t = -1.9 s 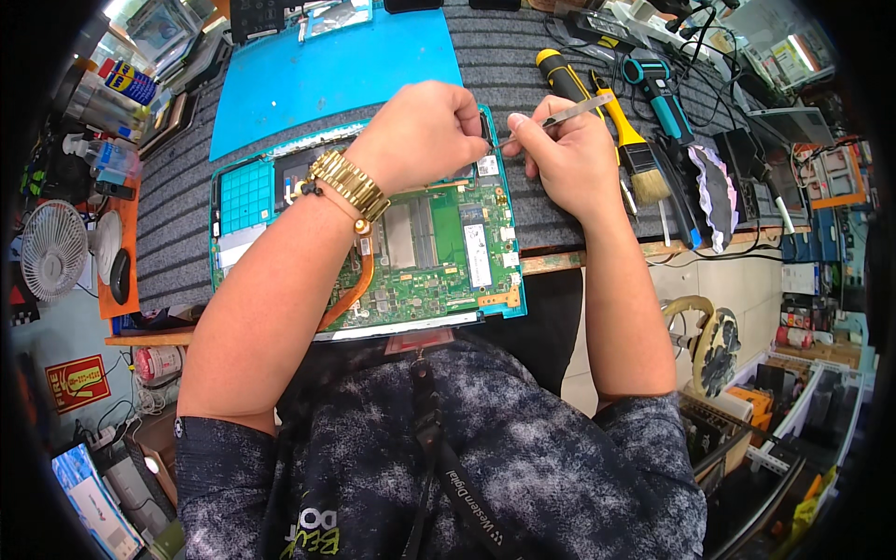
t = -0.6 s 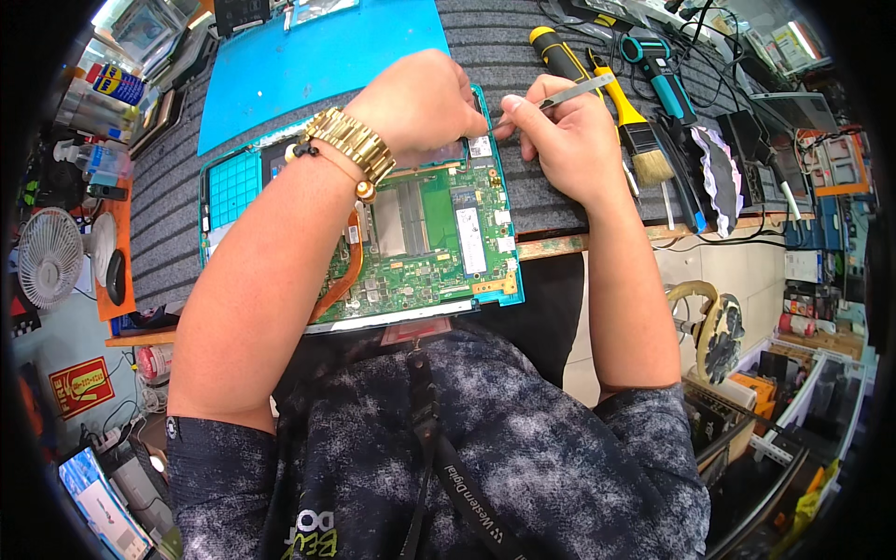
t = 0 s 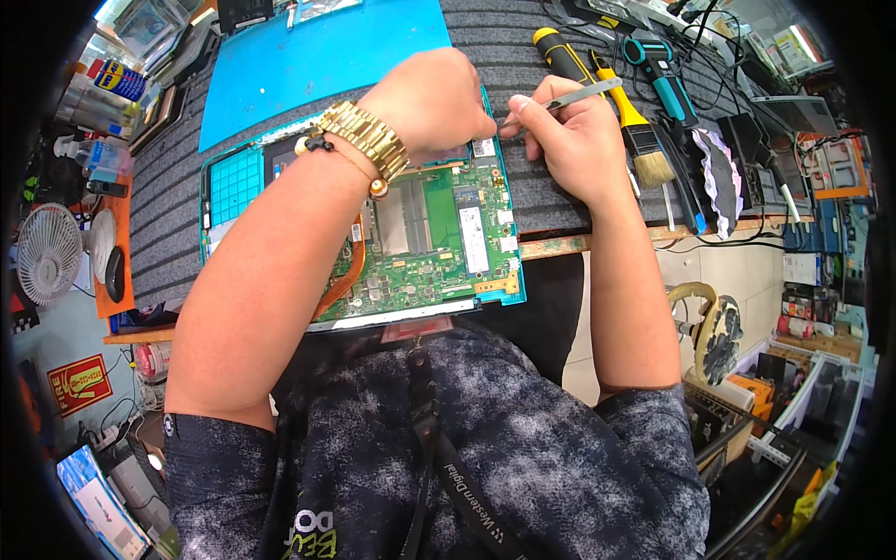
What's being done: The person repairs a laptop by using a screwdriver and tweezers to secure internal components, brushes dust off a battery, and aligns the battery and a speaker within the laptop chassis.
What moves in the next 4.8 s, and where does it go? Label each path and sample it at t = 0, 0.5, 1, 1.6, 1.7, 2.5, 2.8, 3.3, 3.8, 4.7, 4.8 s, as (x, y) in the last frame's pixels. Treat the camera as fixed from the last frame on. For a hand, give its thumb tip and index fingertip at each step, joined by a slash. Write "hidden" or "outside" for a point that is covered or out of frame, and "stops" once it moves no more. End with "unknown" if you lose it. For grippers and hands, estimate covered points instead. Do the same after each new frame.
metal tweezers: (563, 101) (563, 96) (561, 96) (561, 95) (563, 96) (566, 104) (562, 120) (564, 123) (562, 122) (563, 103) (564, 104)
right hand: (512, 101)/(526, 124) (514, 96)/(532, 118) (513, 96)/(527, 119) (513, 96)/(528, 119) (515, 95)/(529, 118) (511, 107)/(526, 127) (509, 120)/(526, 135) (512, 123)/(527, 137) (510, 120)/(524, 135) (513, 104)/(524, 126) (513, 104)/(523, 127)

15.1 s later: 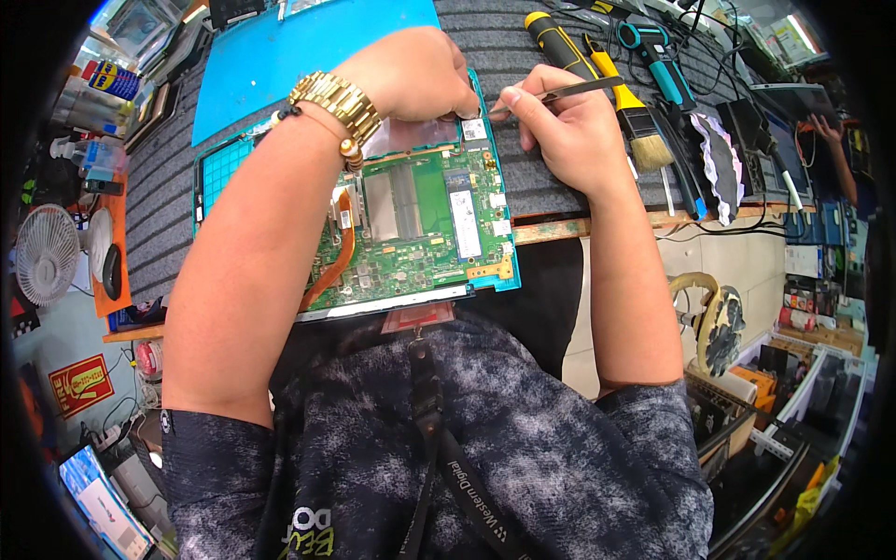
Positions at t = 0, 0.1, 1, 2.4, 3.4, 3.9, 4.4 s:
metal tweezers: (559, 94) (559, 93) (571, 89) hidden (542, 84) stops
black laptop battery: (238, 8) (238, 8) (238, 8) (238, 8) (238, 8) (238, 8) outside
left hand: (469, 108)/(449, 104) (469, 110)/(450, 105) (468, 106)/(447, 102) (306, 331)/(265, 266) (319, 316)/(281, 246) (212, 27)/(200, 17) outside
right hand: (503, 95)/(515, 118) (503, 95)/(515, 118) (514, 85)/(525, 109) (537, 132)/(550, 116) (540, 136)/(554, 123) (530, 138)/(552, 120) (529, 142)/(552, 123)

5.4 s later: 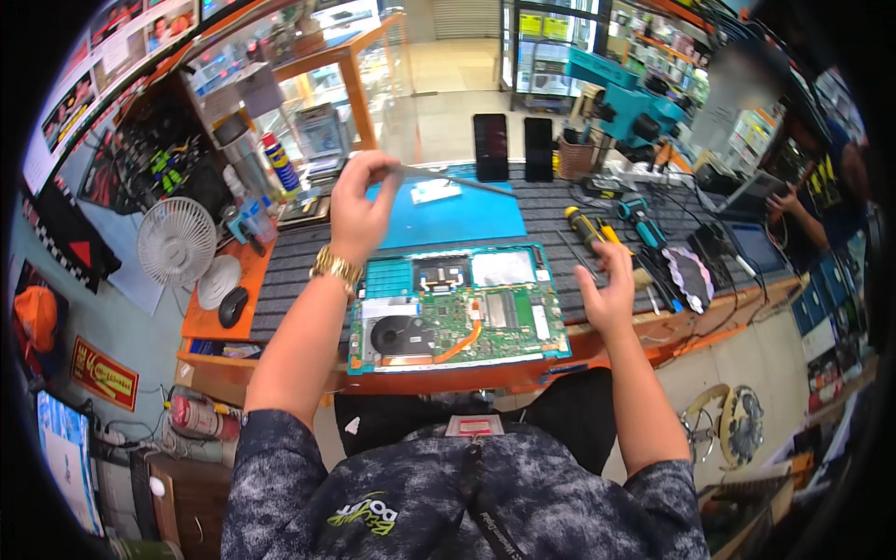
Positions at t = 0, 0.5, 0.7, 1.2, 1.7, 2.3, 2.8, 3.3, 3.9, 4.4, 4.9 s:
black laptop battery: (445, 178) (554, 284) (583, 298) (565, 350) (551, 323) (591, 318) (662, 368) (664, 369) (663, 367) (653, 393) (656, 379)
yellow-handled paintbrush: (624, 252) (624, 252) (624, 252) (624, 252) (624, 252) (711, 273) (715, 405) (708, 413) (685, 420) (700, 390) (700, 405)
left hand: (398, 177)/(394, 165) (502, 295)/(531, 281) (529, 308)/(541, 256) (511, 284)/(595, 308) (491, 282)/(562, 281) (557, 288)/(607, 284) (661, 337)/(682, 345) (665, 336)/(685, 351) (661, 331)/(683, 345) (660, 340)/(685, 360) (654, 339)/(683, 354)
right hand: (579, 271)/(598, 249) (589, 324)/(592, 273) (607, 349)/(621, 298) (608, 378)/(606, 330) (635, 261)/(640, 242) (711, 263)/(713, 267) (720, 404)/(720, 400) (710, 416)/(712, 410) (692, 424)/(696, 414) (709, 393)/(712, 384) (713, 407)/(714, 401)

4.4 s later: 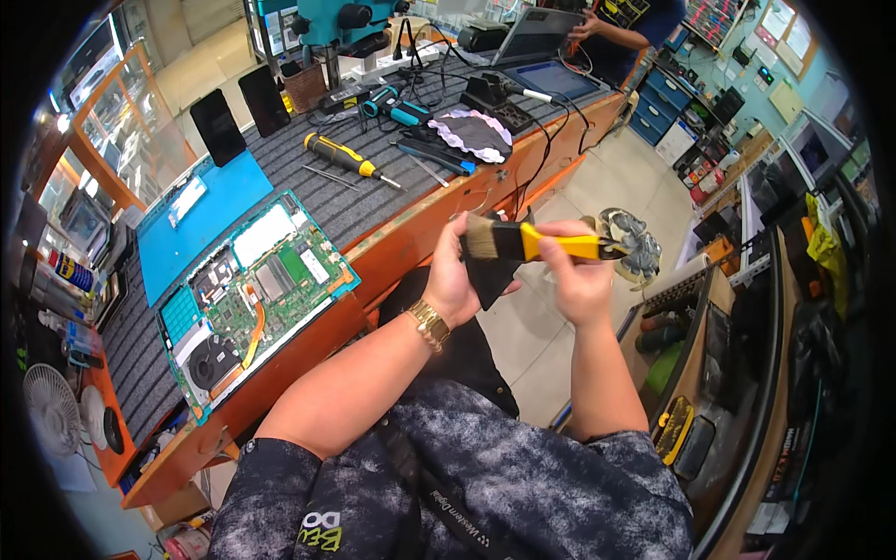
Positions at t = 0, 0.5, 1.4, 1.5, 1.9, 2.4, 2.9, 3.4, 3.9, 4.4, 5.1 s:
black laptop battery: (491, 269) (483, 254) (480, 265) (473, 266) (455, 256) (451, 259) (473, 238) (505, 256) (488, 259) (474, 269) (466, 277)
yellow-handled paintbrush: (535, 242) (554, 255) (583, 208) (554, 223) (577, 230) (566, 217) (563, 244) (543, 223) (587, 226) (516, 232) (512, 248)
left hand: (459, 214)/(506, 219) (447, 216)/(496, 214) (462, 261)/(490, 240) (443, 249)/(484, 234) (392, 226)/(464, 216) (381, 226)/(454, 218) (462, 282)/(480, 230) (496, 331)/(491, 230) (469, 289)/(473, 282) (459, 292)/(453, 283) (453, 282)/(447, 271)
right hand: (547, 241)/(546, 229) (570, 251)/(567, 244) (585, 203)/(583, 202) (565, 222)/(564, 216) (591, 227)/(587, 220) (581, 218)/(578, 214) (566, 228)/(561, 229) (530, 218)/(540, 236) (627, 201)/(604, 203) (538, 223)/(538, 225) (546, 231)/(534, 232)

